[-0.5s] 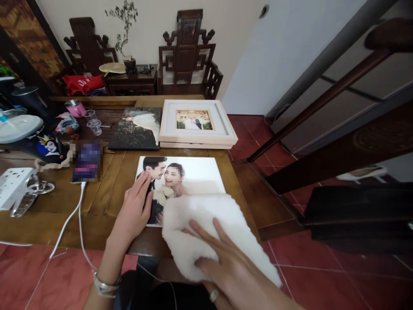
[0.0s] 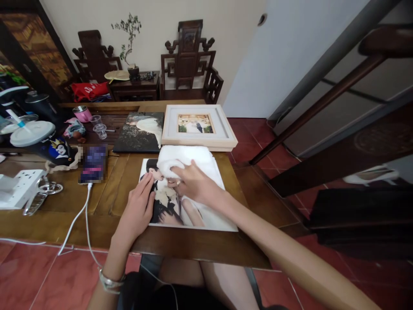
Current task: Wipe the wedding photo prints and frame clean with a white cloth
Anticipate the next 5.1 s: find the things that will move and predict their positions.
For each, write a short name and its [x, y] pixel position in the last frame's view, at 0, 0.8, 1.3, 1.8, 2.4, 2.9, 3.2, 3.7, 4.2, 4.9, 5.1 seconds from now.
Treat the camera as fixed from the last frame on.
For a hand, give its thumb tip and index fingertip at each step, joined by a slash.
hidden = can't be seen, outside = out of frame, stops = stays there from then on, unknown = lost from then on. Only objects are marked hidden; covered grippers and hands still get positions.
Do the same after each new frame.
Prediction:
white fluffy cloth: [189, 167] [200, 171] [201, 219] [171, 164] [209, 165] [214, 230] [207, 175] [222, 234] [209, 167] [210, 200] [206, 171]
right hand: [183, 183]/[171, 182] [190, 192]/[176, 186] [214, 252]/[196, 258] [162, 174]/[159, 179] [204, 169]/[207, 177] [226, 268]/[209, 271] [205, 184]/[202, 189] [231, 270]/[216, 276] [203, 174]/[201, 179] [208, 228]/[192, 225] [201, 185]/[189, 184]

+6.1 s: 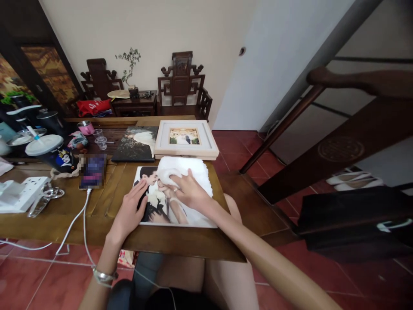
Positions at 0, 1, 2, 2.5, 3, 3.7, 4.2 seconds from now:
white fluffy cloth: [185, 176] [177, 201] [180, 176] [178, 221] [165, 176] [169, 168] [185, 167]
left hand: [147, 196]/[151, 183] [146, 197]/[151, 184] [147, 196]/[150, 183] [147, 198]/[150, 183] [136, 191]/[139, 176] [150, 198]/[151, 183] [150, 197]/[151, 183]
right hand: [177, 189]/[167, 187] [177, 230]/[165, 226] [178, 195]/[167, 194] [167, 257]/[159, 248] [159, 198]/[150, 196] [163, 178]/[160, 181] [179, 175]/[177, 178]

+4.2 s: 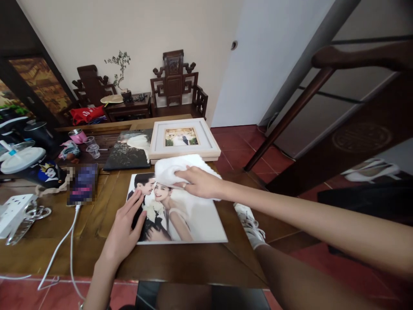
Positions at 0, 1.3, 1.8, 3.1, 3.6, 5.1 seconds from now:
white fluffy cloth: [184, 173] [201, 198] [190, 202] [206, 211] [195, 179] [204, 213]
right hand: [178, 183]/[176, 187] [193, 229]/[183, 222] [194, 232]/[182, 231] [218, 241]/[206, 248] [202, 194]/[192, 198] [212, 240]/[197, 247]

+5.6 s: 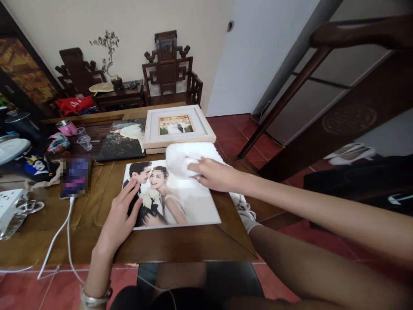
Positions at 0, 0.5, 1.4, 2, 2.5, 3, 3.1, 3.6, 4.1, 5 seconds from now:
white fluffy cloth: [195, 163] [194, 183] [198, 209] [191, 172] [195, 191] [197, 204] [196, 203] [196, 181] [195, 179] [195, 171]
right hand: [197, 176]/[192, 179] [204, 203]/[191, 211] [216, 234]/[203, 246] [202, 192]/[190, 196] [207, 207]/[196, 214] [212, 233]/[197, 239] [211, 233]/[197, 239] [205, 205]/[190, 210] [200, 202]/[189, 204] [198, 192]/[185, 193]

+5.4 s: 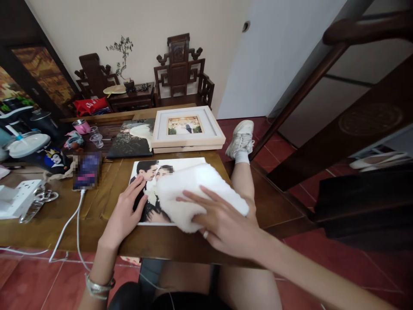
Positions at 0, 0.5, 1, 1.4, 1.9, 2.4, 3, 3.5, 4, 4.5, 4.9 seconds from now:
white fluffy cloth: [197, 195] [200, 188] [211, 180] [207, 193] [202, 190] [199, 219] [207, 204] [189, 169] [195, 191] [156, 182] [194, 184]
left hand: [147, 196]/[150, 181] [147, 195]/[149, 181] [148, 195]/[149, 180] [150, 195]/[149, 179] [151, 195]/[150, 178] [151, 195]/[150, 179] [149, 195]/[149, 179] [149, 195]/[149, 180] [149, 195]/[150, 179] [119, 190]/[121, 168] [145, 192]/[146, 177]
right hand: [207, 226]/[189, 228] [201, 216]/[184, 216] [209, 205]/[193, 203] [204, 223]/[188, 221] [191, 211]/[176, 207] [182, 246]/[177, 250] [190, 235]/[180, 230] [174, 184]/[165, 180] [190, 223]/[175, 218] [148, 209]/[137, 204] [184, 213]/[170, 207]

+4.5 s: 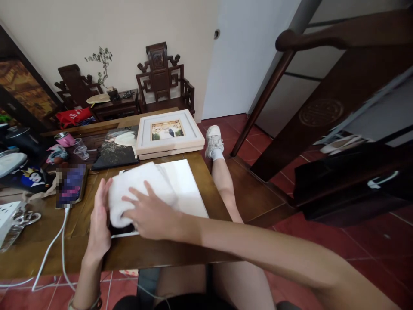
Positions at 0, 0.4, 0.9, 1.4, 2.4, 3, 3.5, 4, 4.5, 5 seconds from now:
white fluffy cloth: [141, 191] [177, 189] [167, 166] [194, 236] [176, 197] [173, 223] [162, 174] [195, 204] [178, 186] [195, 205]
left hand: [102, 204]/[104, 181] [130, 202]/[132, 186] [130, 203]/[133, 189] [130, 202]/[132, 187] [130, 203]/[133, 188] [131, 203]/[133, 189] [130, 203]/[134, 189] [130, 203]/[134, 188] [129, 203]/[133, 188] [113, 202]/[114, 193]
right hand: [134, 219]/[123, 215] [169, 218]/[157, 214] [158, 175]/[150, 175] [183, 277]/[178, 278] [164, 227]/[153, 219] [174, 268]/[160, 261] [152, 187]/[143, 183] [203, 236]/[192, 246] [172, 214]/[161, 213] [205, 244]/[191, 249]

